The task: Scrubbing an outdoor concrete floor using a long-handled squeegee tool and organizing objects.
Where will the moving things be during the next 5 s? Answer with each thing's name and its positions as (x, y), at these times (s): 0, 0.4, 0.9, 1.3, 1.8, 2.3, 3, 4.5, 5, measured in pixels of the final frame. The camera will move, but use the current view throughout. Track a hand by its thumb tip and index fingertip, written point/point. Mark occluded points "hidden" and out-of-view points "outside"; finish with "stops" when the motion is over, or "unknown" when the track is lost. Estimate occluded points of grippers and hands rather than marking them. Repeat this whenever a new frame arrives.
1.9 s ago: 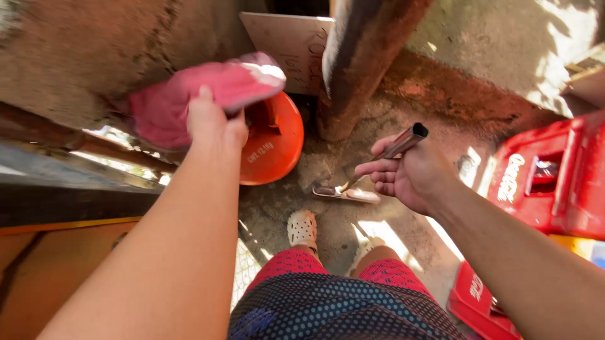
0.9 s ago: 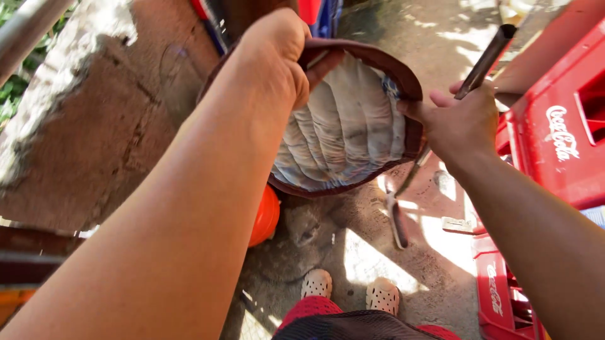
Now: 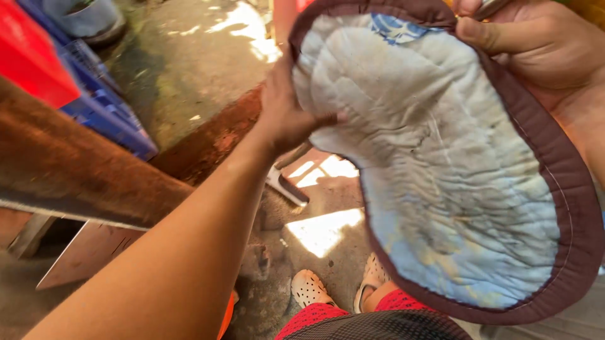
red and grey quilted mat: (444, 165) (419, 140) (473, 121) (533, 104) (532, 77) (561, 29) (521, 24) outside outside
long-handled metal squeegee: (298, 156) (594, 114) outside outside (547, 225) outside outside outside (395, 190)
left hand: (340, 123)/(285, 52) (423, 93)/(422, 94) outside outside outside outside outside (536, 159)/(520, 129) (397, 206)/(400, 172)
right hand: (466, 23)/(467, 14) (570, 104)/(544, 117) outside outside outside outside outside (603, 169)/(590, 187) (395, 191)/(389, 187)

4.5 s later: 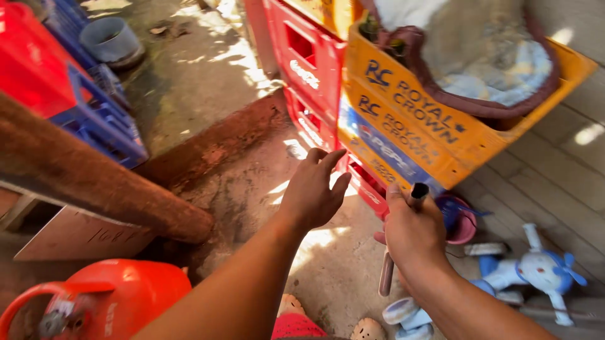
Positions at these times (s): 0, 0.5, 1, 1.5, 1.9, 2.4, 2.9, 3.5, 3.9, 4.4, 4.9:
long-handled metal squeegee: (405, 217) (235, 194) (191, 197) (232, 141) (231, 122) (238, 156) (228, 167) (240, 150) (232, 159) (262, 191) (249, 155)
left hand: (347, 175)/(340, 148) (242, 210)/(254, 181) (212, 204)/(221, 200) (228, 149)/(225, 156) (228, 170)/(232, 178) (216, 183)/(222, 193) (189, 195)/(197, 200) (213, 199)/(215, 207) (215, 194)/(218, 201) (214, 227)/(215, 234) (227, 215)/(229, 222)
right hand: (395, 187)/(388, 203) (224, 193)/(221, 190) (215, 193)/(212, 200) (248, 144)/(252, 145) (252, 129)/(254, 126) (254, 150)/(256, 145) (247, 169)/(249, 167) (262, 153)/(267, 157) (258, 151)/(260, 155) (281, 203)/(281, 200) (266, 161)/(267, 167)

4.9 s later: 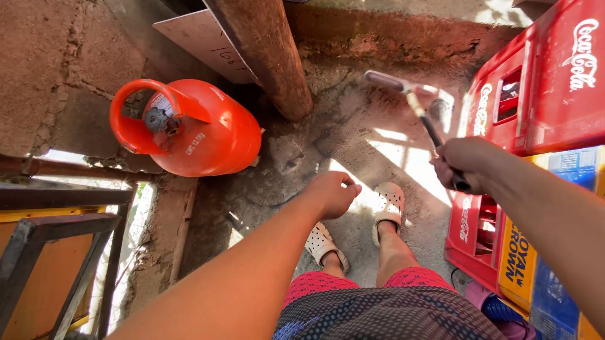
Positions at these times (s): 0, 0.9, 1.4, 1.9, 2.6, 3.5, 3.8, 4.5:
long-handled metal squeegee: (429, 129) (414, 126) (400, 187) (415, 94) (419, 80) (421, 135) (360, 221) (335, 253)
left hand: (359, 190)/(352, 190) (359, 185)/(352, 187) (360, 192)/(353, 194) (363, 183)/(355, 187) (377, 157)/(369, 164) (347, 203)/(343, 207) (320, 252)/(318, 257) (261, 328)/(263, 329)
right hand: (440, 153)/(435, 162) (426, 162)/(429, 165) (428, 215)/(440, 220) (429, 115)/(431, 117) (450, 121)/(450, 121) (438, 168)/(446, 175) (373, 262)/(377, 261) (352, 281)/(353, 275)

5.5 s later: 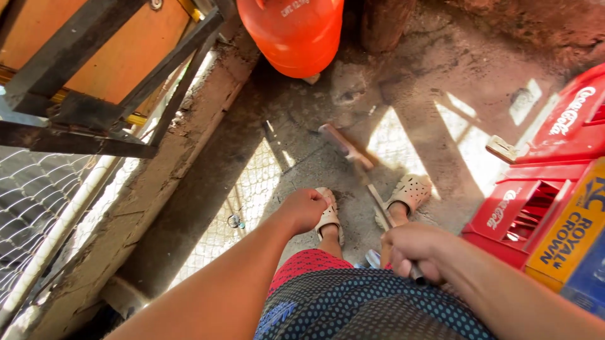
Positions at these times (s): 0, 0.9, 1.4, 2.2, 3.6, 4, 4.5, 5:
long-handled metal squeegee: (378, 202) (545, 181) outside outside hidden hidden hidden hidden
left hand: (329, 203)/(325, 209) (554, 201)/(530, 178) outside outside (260, 249)/(240, 235) (249, 257)/(231, 249) (248, 296)/(230, 288) outside
right hand: (388, 236)/(389, 241) (600, 211)/outside outside outside (290, 253)/(284, 218) (265, 274)/(256, 239) (268, 299)/(249, 267) outside/(220, 313)

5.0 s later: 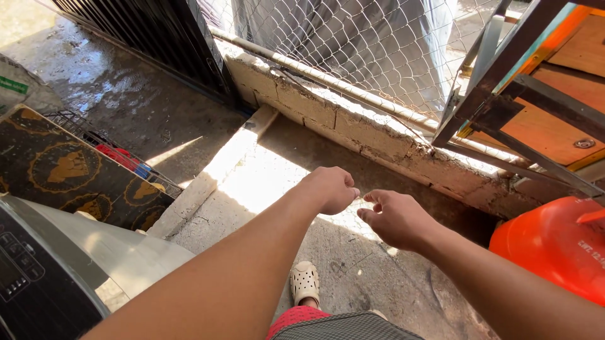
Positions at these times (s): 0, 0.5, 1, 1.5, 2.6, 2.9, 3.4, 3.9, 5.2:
left hand: (357, 194)/(348, 188) (387, 194)/(381, 189) (417, 209)/(416, 203) (378, 171)/(381, 164) (351, 154)/(353, 142) (354, 158)/(356, 145) (344, 152)/(345, 141) (340, 153)/(341, 142) (322, 141)/(323, 139)
right hand: (359, 213)/(370, 199) (383, 197)/(389, 187) (416, 210)/(422, 197) (374, 166)/(388, 154) (351, 155)/(356, 143) (356, 159)/(360, 145) (347, 155)/(350, 146) (342, 155)/(345, 150) (321, 144)/(325, 138)

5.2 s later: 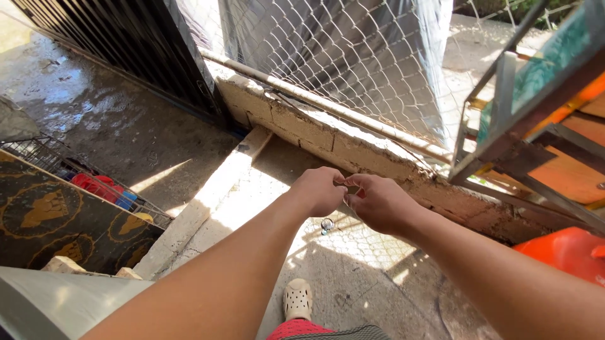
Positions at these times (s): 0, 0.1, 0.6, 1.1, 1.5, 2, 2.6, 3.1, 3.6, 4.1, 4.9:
left hand: (343, 191)/(341, 186) (330, 182)/(329, 172) (243, 141)/(247, 139) (186, 108)/(190, 108) (165, 42)/(169, 45) (135, 19)/(141, 24) (25, 1)/(34, 5) (27, 18)/(30, 21) outside outside outside
right hand: (345, 197)/(345, 187) (333, 188)/(332, 177) (239, 144)/(241, 134) (185, 110)/(189, 106) (166, 44)/(168, 43) (135, 19)/(138, 21) (27, 3)/(32, 3) (26, 20)/(31, 23) outside outside outside

